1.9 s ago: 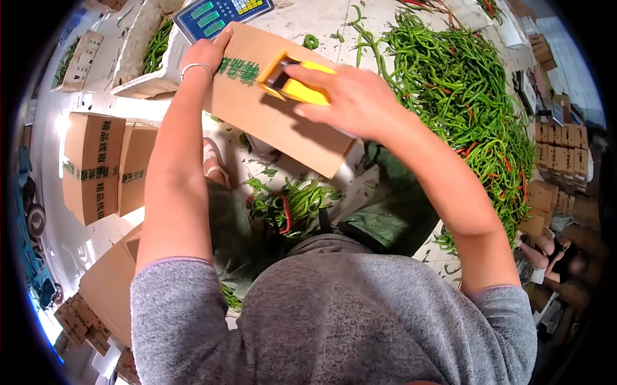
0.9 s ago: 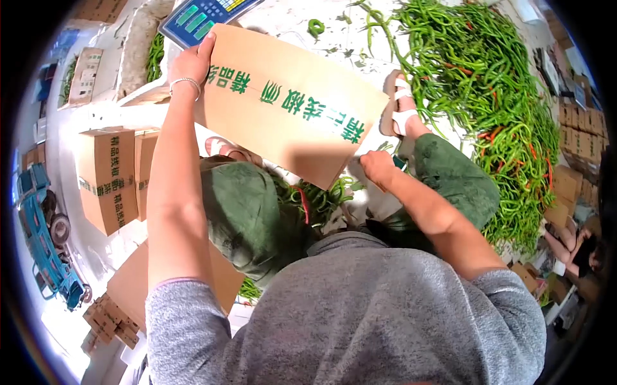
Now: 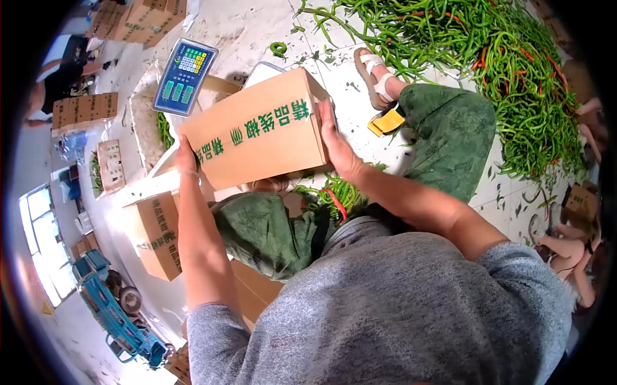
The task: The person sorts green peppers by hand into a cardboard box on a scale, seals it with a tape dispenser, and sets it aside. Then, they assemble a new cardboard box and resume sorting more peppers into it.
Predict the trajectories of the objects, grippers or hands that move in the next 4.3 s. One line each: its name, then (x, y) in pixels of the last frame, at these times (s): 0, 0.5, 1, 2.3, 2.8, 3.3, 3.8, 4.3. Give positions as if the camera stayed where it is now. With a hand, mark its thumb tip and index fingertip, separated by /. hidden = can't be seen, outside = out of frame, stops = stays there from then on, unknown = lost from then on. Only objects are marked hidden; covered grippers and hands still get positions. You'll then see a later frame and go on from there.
cardboard box with green-lettered tape: (253, 130) (253, 131) (246, 135) (253, 136) (242, 130) (212, 142) (225, 150) (270, 131)
left hand: (181, 134)/(191, 139) (184, 137)/(191, 142) (195, 133)/(172, 129) unknown
right hand: (327, 119)/(324, 102) (289, 78)/(323, 54) (289, 99)/(309, 62) (325, 85)/(306, 99) (310, 57)/(290, 78) outside (358, 1)/(316, 6) (354, 102)/(345, 103)

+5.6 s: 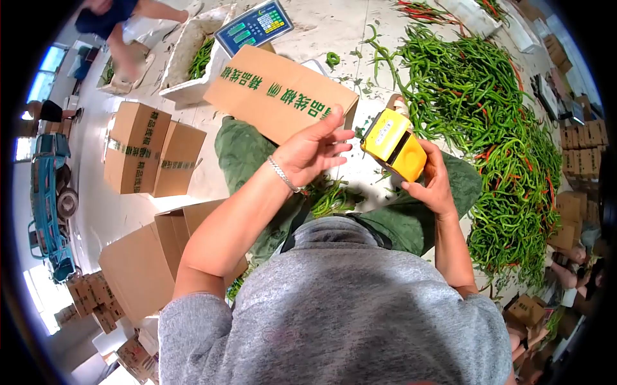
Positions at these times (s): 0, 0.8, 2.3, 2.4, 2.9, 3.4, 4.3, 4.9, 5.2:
cardboard box with green-lettered tape: (280, 94) (280, 94) (283, 100) (288, 101) (291, 101) (296, 103) (289, 100) (288, 94) (273, 89)
yellow tape dispenser: (393, 145) (402, 176) (352, 135) (354, 136) (360, 161) (359, 168) (337, 159) (357, 157) (357, 157)
left hand: (332, 110)/(347, 124) (373, 160)/(379, 161) (285, 79)/(261, 59) (312, 81)/(296, 54) (321, 89)/(310, 65) (322, 90)/(311, 66) (319, 89)/(308, 66) (320, 88)/(311, 65) (322, 93)/(315, 68)
right hand: (405, 185)/(413, 141) (416, 206)/(424, 164) (364, 163)/(358, 127) (363, 164)/(359, 128) (368, 189)/(366, 156) (368, 198)/(364, 165) (339, 171)/(346, 164) (367, 124)/(374, 127) (335, 114)/(350, 116)

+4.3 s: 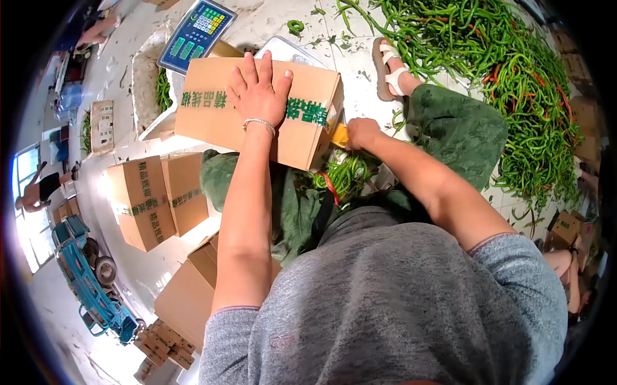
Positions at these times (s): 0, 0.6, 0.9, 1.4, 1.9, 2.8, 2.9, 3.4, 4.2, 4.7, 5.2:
cardboard box with green-lettered tape: (258, 109) (256, 104) (249, 103) (261, 97) (259, 95) (277, 109) (267, 100) (282, 95) (284, 114) (274, 95) (268, 94)
yellow tape dispenser: (342, 136) (364, 119) stops
left hand: (290, 75)/(266, 54) (291, 72)/(268, 51) (295, 79)/(274, 54) (211, 87)/(176, 90) (179, 92)/(200, 93) (150, 109)/(189, 90) (127, 117)/(171, 88) (137, 166)/(173, 126) (200, 130)/(170, 121) (308, 161)/(288, 131) (274, 154)/(268, 142)
right hand: (349, 149)/(354, 137) (361, 91)/(370, 89) (320, 95)/(338, 87) (322, 100)/(339, 85) (348, 80)/(320, 75) (387, 54)/(345, 50) (413, 39)/(361, 25) (474, 20)/outside (355, 112)/(376, 70) (324, 99)/(345, 68) (439, 227)/(445, 217)

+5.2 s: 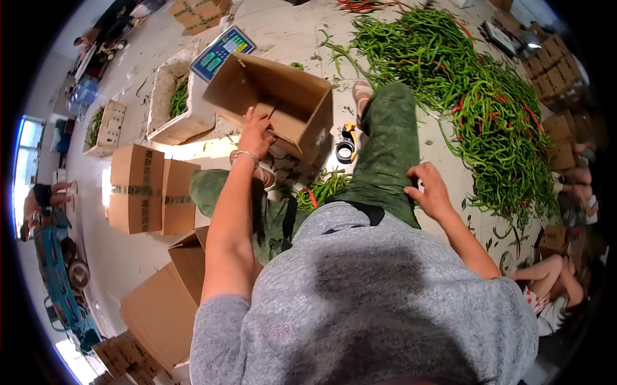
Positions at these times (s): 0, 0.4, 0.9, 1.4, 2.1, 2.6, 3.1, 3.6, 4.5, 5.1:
cardboard box with green-lettered tape: (272, 106) (273, 100) (272, 92) (268, 82) stops
bunch of green peppers, one red-tipped: hidden hidden hidden hidden (399, 64) (354, 74) (349, 75) (354, 78) (351, 74) (360, 74)
left hand: (272, 139)/(270, 128) (274, 129)/(267, 118) (312, 84)/(300, 80) (312, 54)/(308, 47) (350, 55)/(346, 51) (361, 71)/(362, 74) (362, 78)/(362, 79) (368, 82)/(369, 83) (345, 64)/(351, 66) (357, 68)/(362, 71)
right hand: (409, 189)/(412, 177) (417, 245)/(417, 244) (420, 162)/(421, 163) (398, 82)/(399, 81) (405, 77)/(407, 76) (408, 89)/(404, 78) (392, 90)/(391, 92) (393, 91)/(391, 94) (393, 94)/(394, 89) (376, 79)/(373, 80)

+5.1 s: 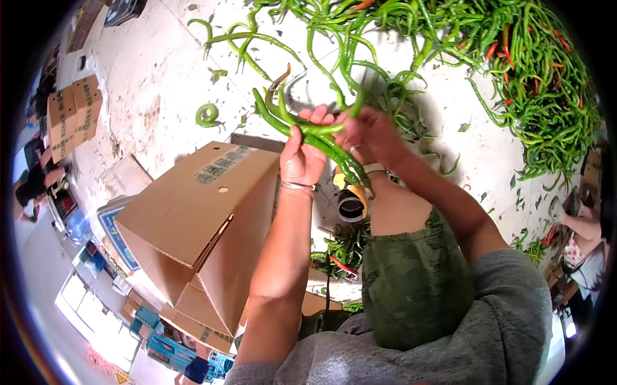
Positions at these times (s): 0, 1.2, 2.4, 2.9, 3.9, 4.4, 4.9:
bunch of green peppers, one red-tipped: (308, 133) (299, 164) (295, 164) (229, 181) (134, 327) (195, 252) (222, 250)
bunch of curly green peppers: hidden (349, 44) (353, 56) (367, 63) hidden (196, 336) (216, 225)
long red pepper with dark end: (362, 6) (362, 6) (362, 6) (389, 9) (285, 191) (308, 128) (308, 128)
left hand: (293, 128)/(307, 112) (278, 148)/(293, 135) (283, 152)/(296, 136) (270, 264)/(234, 209) outside (171, 353)/(157, 336) (297, 356)/(300, 339)
right hand: (348, 123)/(342, 122) (337, 61)/(370, 31) (364, 73)/(354, 65) (383, 92)/(361, 70) unknown

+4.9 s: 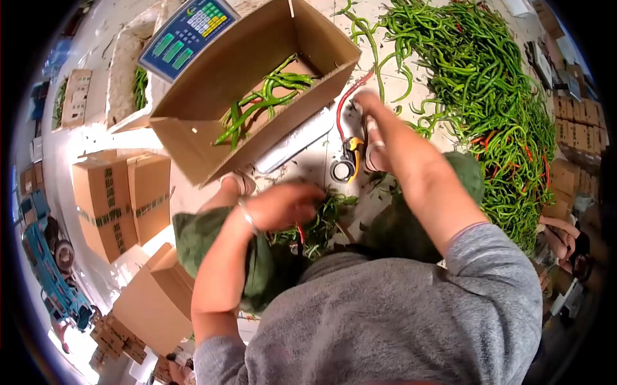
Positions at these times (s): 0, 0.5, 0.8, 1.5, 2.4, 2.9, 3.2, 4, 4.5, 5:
long red pepper with dark end: (341, 106) (349, 99) (387, 54) outside (196, 303) (194, 304) (193, 305) (193, 305) hidden hidden
left hand: (313, 221)/(324, 203) (307, 217)/(316, 189) (318, 223)/(328, 194) (213, 376)/(204, 373) (216, 301)/(208, 298) (204, 296)/(203, 295) (205, 292)/(204, 288) (221, 256)/(200, 245) (203, 253)/(182, 242) (131, 147)/(129, 132)
right hand: (352, 99)/(352, 99) (345, 111)/(345, 110) (429, 42)/(424, 43) unknown

